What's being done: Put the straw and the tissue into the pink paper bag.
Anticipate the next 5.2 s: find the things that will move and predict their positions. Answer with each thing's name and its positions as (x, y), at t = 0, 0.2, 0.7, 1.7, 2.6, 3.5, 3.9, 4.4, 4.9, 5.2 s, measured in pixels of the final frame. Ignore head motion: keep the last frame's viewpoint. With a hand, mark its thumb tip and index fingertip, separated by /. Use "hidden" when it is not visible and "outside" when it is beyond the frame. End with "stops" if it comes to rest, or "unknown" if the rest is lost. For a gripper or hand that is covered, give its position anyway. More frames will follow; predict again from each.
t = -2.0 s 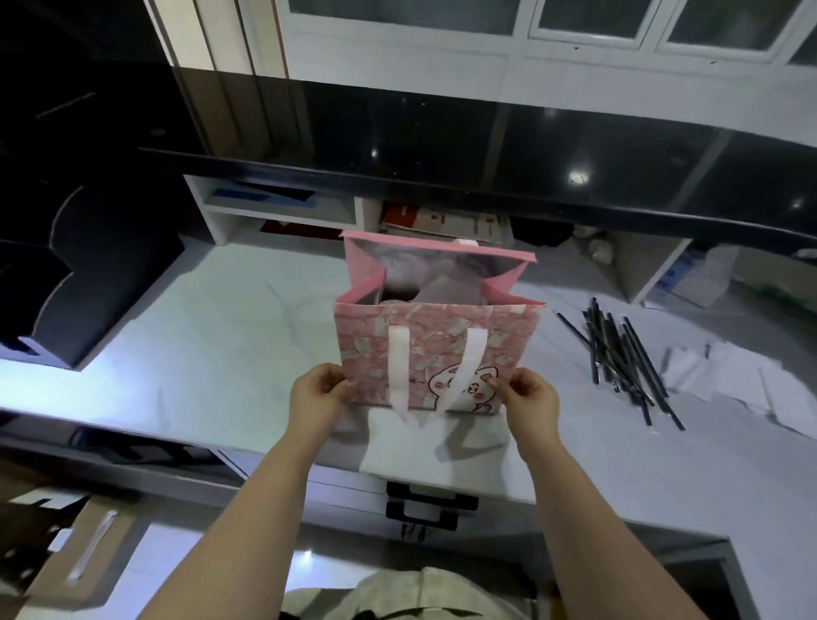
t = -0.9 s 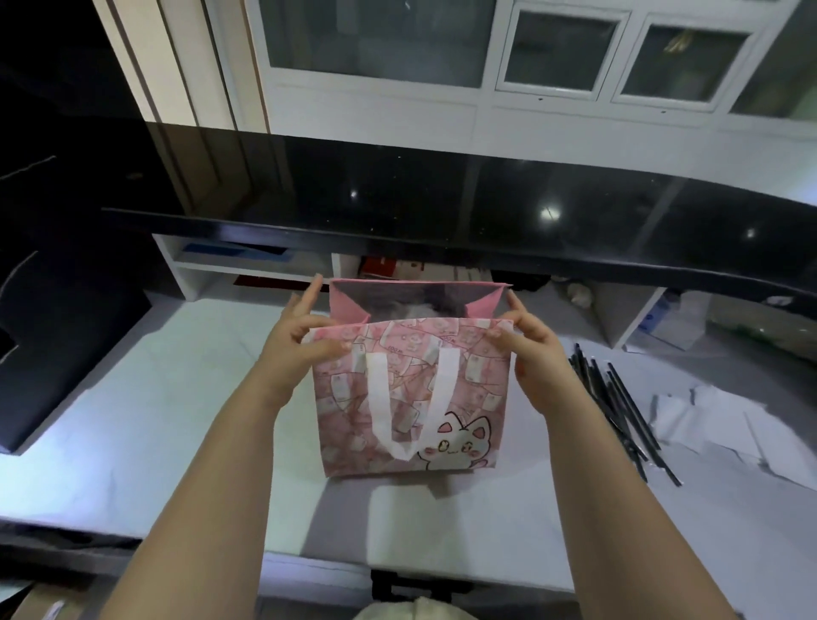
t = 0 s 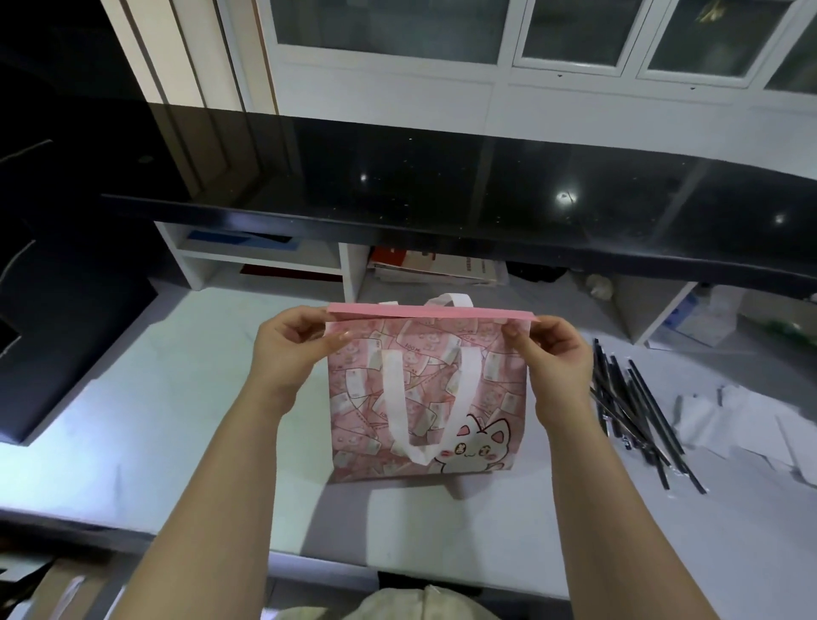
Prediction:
pink cat-print bag with white handles: (428, 387) (431, 392) (432, 401) (427, 407) (431, 406) (429, 408) (429, 412) (433, 412) (430, 404) (431, 397)
left hand: (351, 336)/(338, 319) (356, 340)/(325, 318) (363, 341)/(357, 320) (408, 357)/(395, 340) (407, 348)/(423, 331) (372, 343)/(367, 339) (333, 341)/(339, 341) (317, 348)/(329, 349) (348, 469)/(341, 454) (343, 453)/(341, 447)
right hand: (508, 327)/(520, 327) (509, 328)/(522, 327) (520, 341)/(531, 325) (479, 344)/(479, 321) (449, 350)/(437, 341) (478, 347)/(475, 346) (495, 341)/(489, 343) (527, 343)/(506, 342) (514, 445)/(515, 418) (508, 436)/(509, 426)

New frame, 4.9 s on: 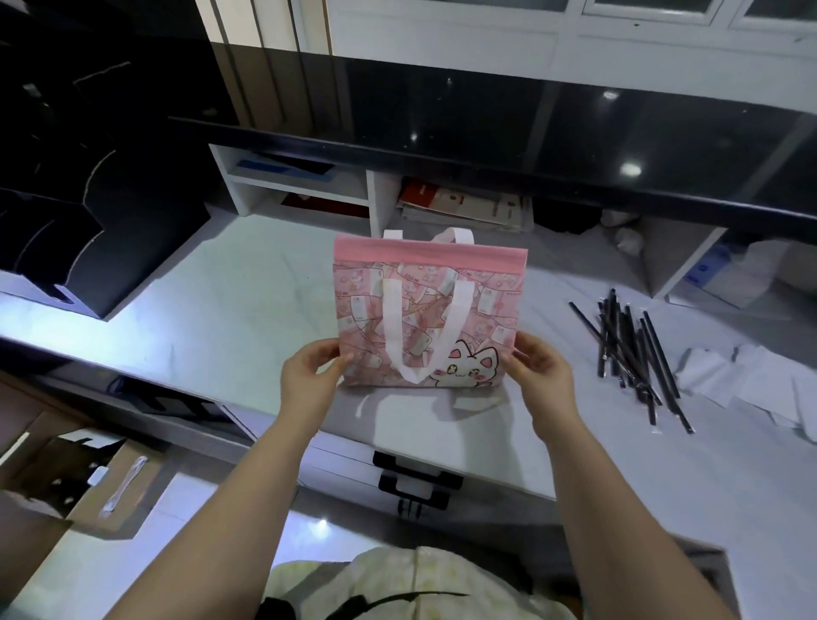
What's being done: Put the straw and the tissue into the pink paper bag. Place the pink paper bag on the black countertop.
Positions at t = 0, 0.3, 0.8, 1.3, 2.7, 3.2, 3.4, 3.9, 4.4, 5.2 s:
pink cat-print bag with white handles: (428, 312) (429, 305) (425, 313) (426, 298) (437, 55) hidden hidden hidden hidden hidden
left hand: (350, 357)/(346, 343) (348, 344)/(346, 336) (341, 378)/(345, 371) (339, 353)/(339, 348) (316, 113)/(323, 99) (669, 184)/(671, 181) unknown
right hand: (501, 357)/(506, 334) (497, 349)/(499, 340) (490, 369)/(492, 363) (499, 351)/(502, 348) (570, 148)/(569, 151) unknown

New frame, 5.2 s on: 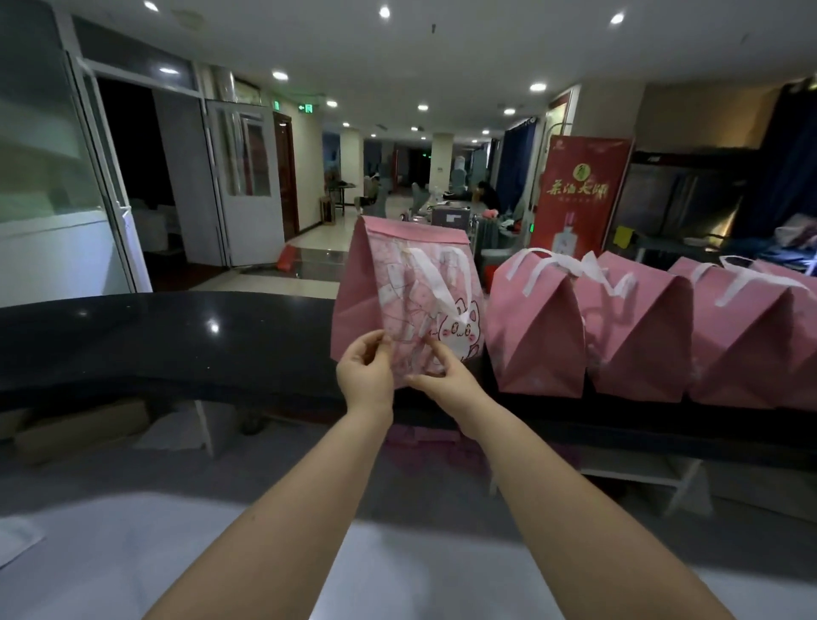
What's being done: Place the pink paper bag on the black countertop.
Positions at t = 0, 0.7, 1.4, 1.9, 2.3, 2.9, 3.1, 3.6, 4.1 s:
pink cat-print bag with white handles: (408, 300) (421, 323) (422, 323) (451, 321) stops
left hand: (387, 337)/(387, 333) (370, 318)/(362, 306) (409, 305)/(410, 288) (432, 299)/(436, 295) (436, 320)/(429, 321) (431, 355)/(421, 354) (419, 367)/(413, 367) (409, 381)/(410, 375) (404, 382)/(414, 376)
right hand: (402, 375)/(420, 332) (439, 338)/(447, 323) (435, 311)/(439, 291) (483, 300)/(483, 298) (478, 328)/(478, 326) (476, 356)/(478, 347) (481, 372)/(482, 362) (483, 387)/(482, 380) (500, 387)/(488, 382)

